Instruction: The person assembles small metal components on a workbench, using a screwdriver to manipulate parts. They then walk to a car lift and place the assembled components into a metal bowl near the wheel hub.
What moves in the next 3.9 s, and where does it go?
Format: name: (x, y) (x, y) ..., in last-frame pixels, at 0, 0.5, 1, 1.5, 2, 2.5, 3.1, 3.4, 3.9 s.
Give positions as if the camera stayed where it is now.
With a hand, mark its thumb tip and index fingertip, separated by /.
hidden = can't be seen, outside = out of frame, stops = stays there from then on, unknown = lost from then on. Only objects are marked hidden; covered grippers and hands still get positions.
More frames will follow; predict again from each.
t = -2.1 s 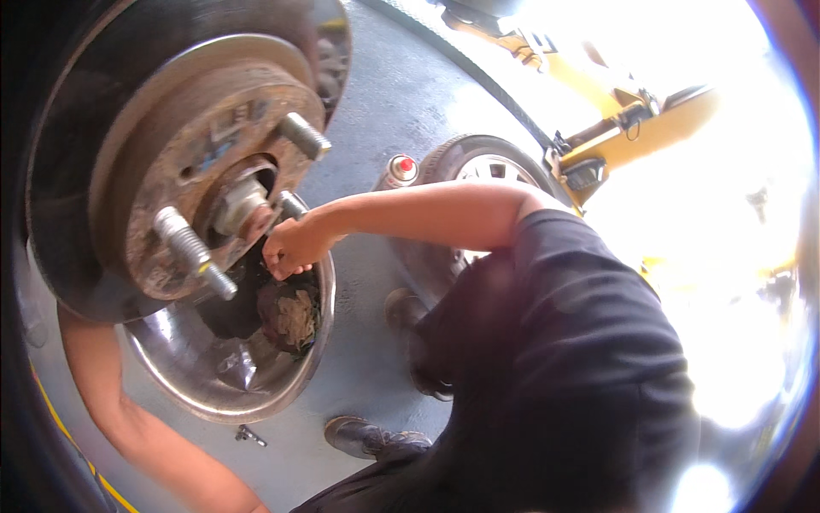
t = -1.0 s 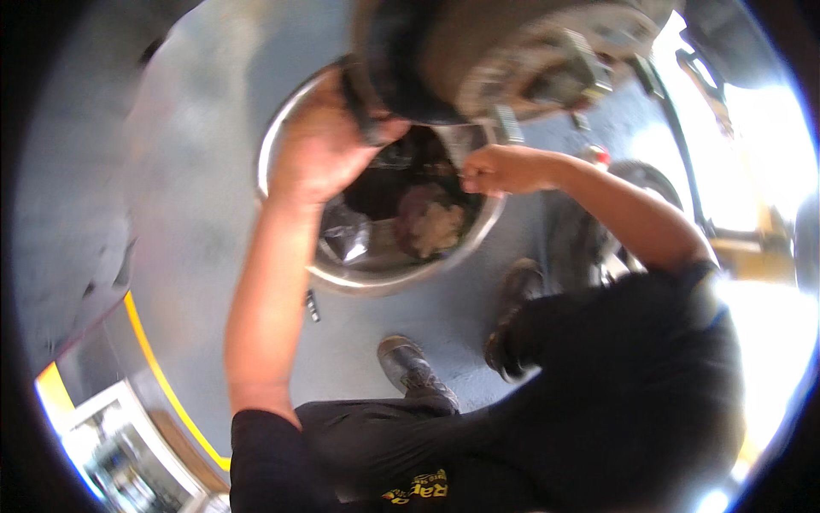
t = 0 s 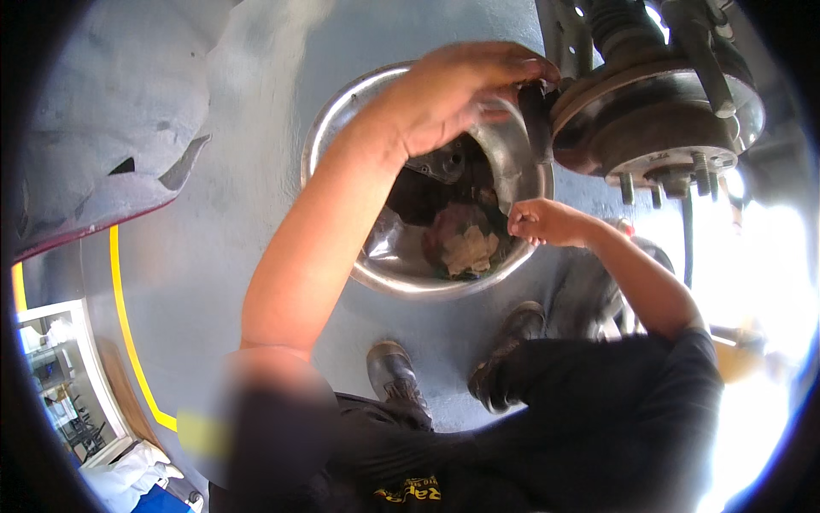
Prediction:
left hand: (529, 69)/(539, 83) (499, 65)/(529, 75) (526, 75)/(519, 79) (524, 78)/(522, 91) (521, 71)/(534, 87) (530, 70)/(506, 88) (521, 68)/(509, 90) (521, 61)/(505, 86) (537, 67)/(541, 74)

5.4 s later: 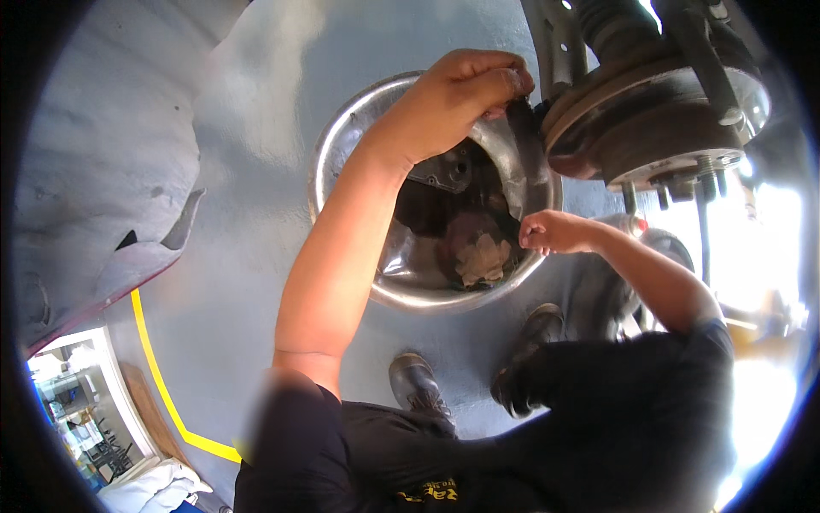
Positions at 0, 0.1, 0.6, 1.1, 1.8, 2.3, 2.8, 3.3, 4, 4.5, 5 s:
metal caliper slide pin: (518, 85) (511, 79) (519, 89) (504, 74) (506, 79) hidden hidden hidden hidden (405, 67) (354, 254)
left hand: (522, 80)/(524, 102) (519, 67)/(525, 87) (526, 84)/(519, 108) (511, 74)/(512, 93) (504, 68)/(511, 80) (516, 80)/(524, 97) (489, 75)/(488, 88) (406, 91)/(403, 102) (451, 70)/(446, 72) (388, 39)/(396, 48) (313, 178)/(334, 165)
right hand: (524, 243)/(525, 245) (524, 241)/(526, 244) (524, 241)/(525, 244) (523, 240)/(524, 241) (525, 241)/(525, 242) (529, 229)/(534, 230) (516, 188)/(516, 189) (452, 246)/(458, 254) (503, 214)/(489, 204) (565, 406)/(534, 388) (425, 192)/(385, 209)

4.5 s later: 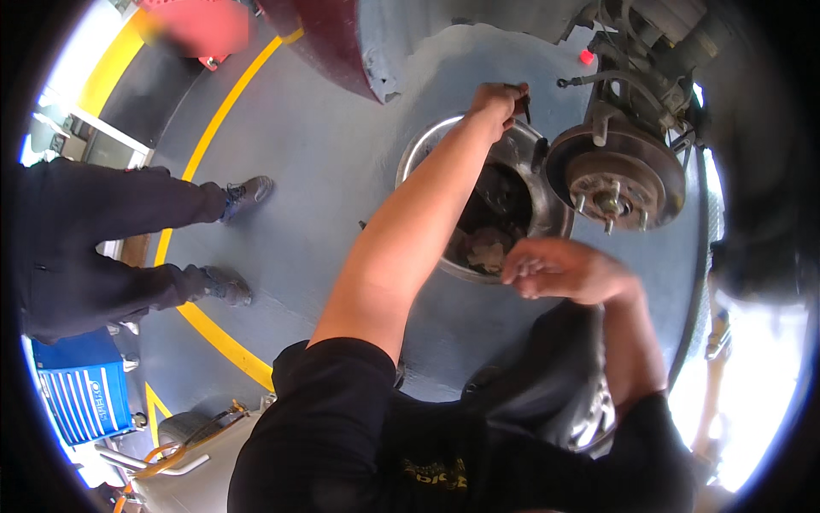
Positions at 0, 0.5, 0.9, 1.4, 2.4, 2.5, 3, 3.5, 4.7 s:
metal caliper slide pin: (525, 106) (467, 149) (475, 180) (482, 215) (468, 211) (474, 210) (475, 219) hidden hidden
left hand: (525, 87)/(526, 95) (478, 109)/(481, 115) (483, 158)/(479, 154) (491, 224)/(492, 215) (473, 207)/(476, 199) (476, 206)/(478, 199) (478, 214)/(478, 208) (485, 202)/(485, 196) (467, 212)/(468, 204)
right hand: (519, 289)/(506, 276) (505, 151)/(484, 149) (527, 156)/(516, 145) (558, 135)/(552, 126) (568, 143)/(555, 124) (568, 143)/(554, 126) (556, 141)/(543, 142) (551, 137)/(546, 139) (543, 142)/(525, 127)

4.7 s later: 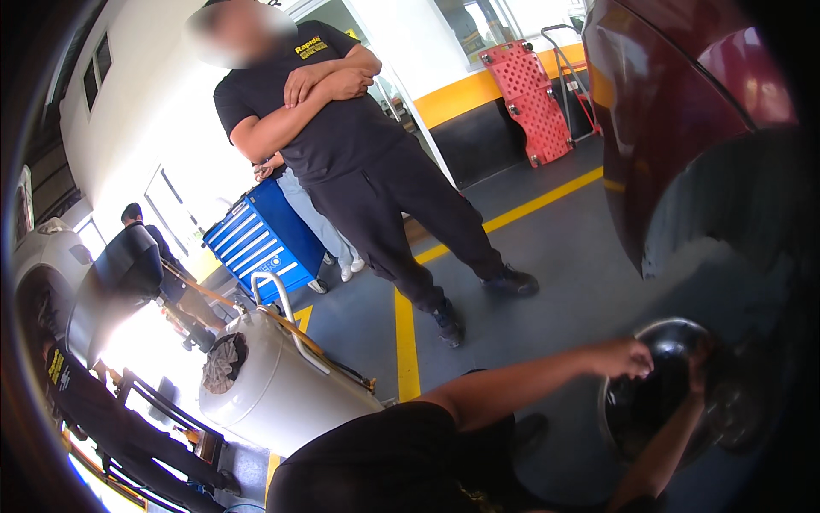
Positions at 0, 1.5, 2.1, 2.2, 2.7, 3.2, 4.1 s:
left hand: (644, 373)/(648, 370) (636, 323)/(647, 307) (204, 220)/(191, 209) (204, 246)/(193, 239) (199, 223)/(185, 218) (88, 248)/(70, 214) (612, 410)/(623, 396)
right hand: (724, 356)/(718, 336) (734, 353)/(726, 356) (723, 340)/(720, 332) (729, 341)/(727, 333) (729, 331)/(726, 323) (716, 350)/(712, 342) (732, 353)/(728, 343)

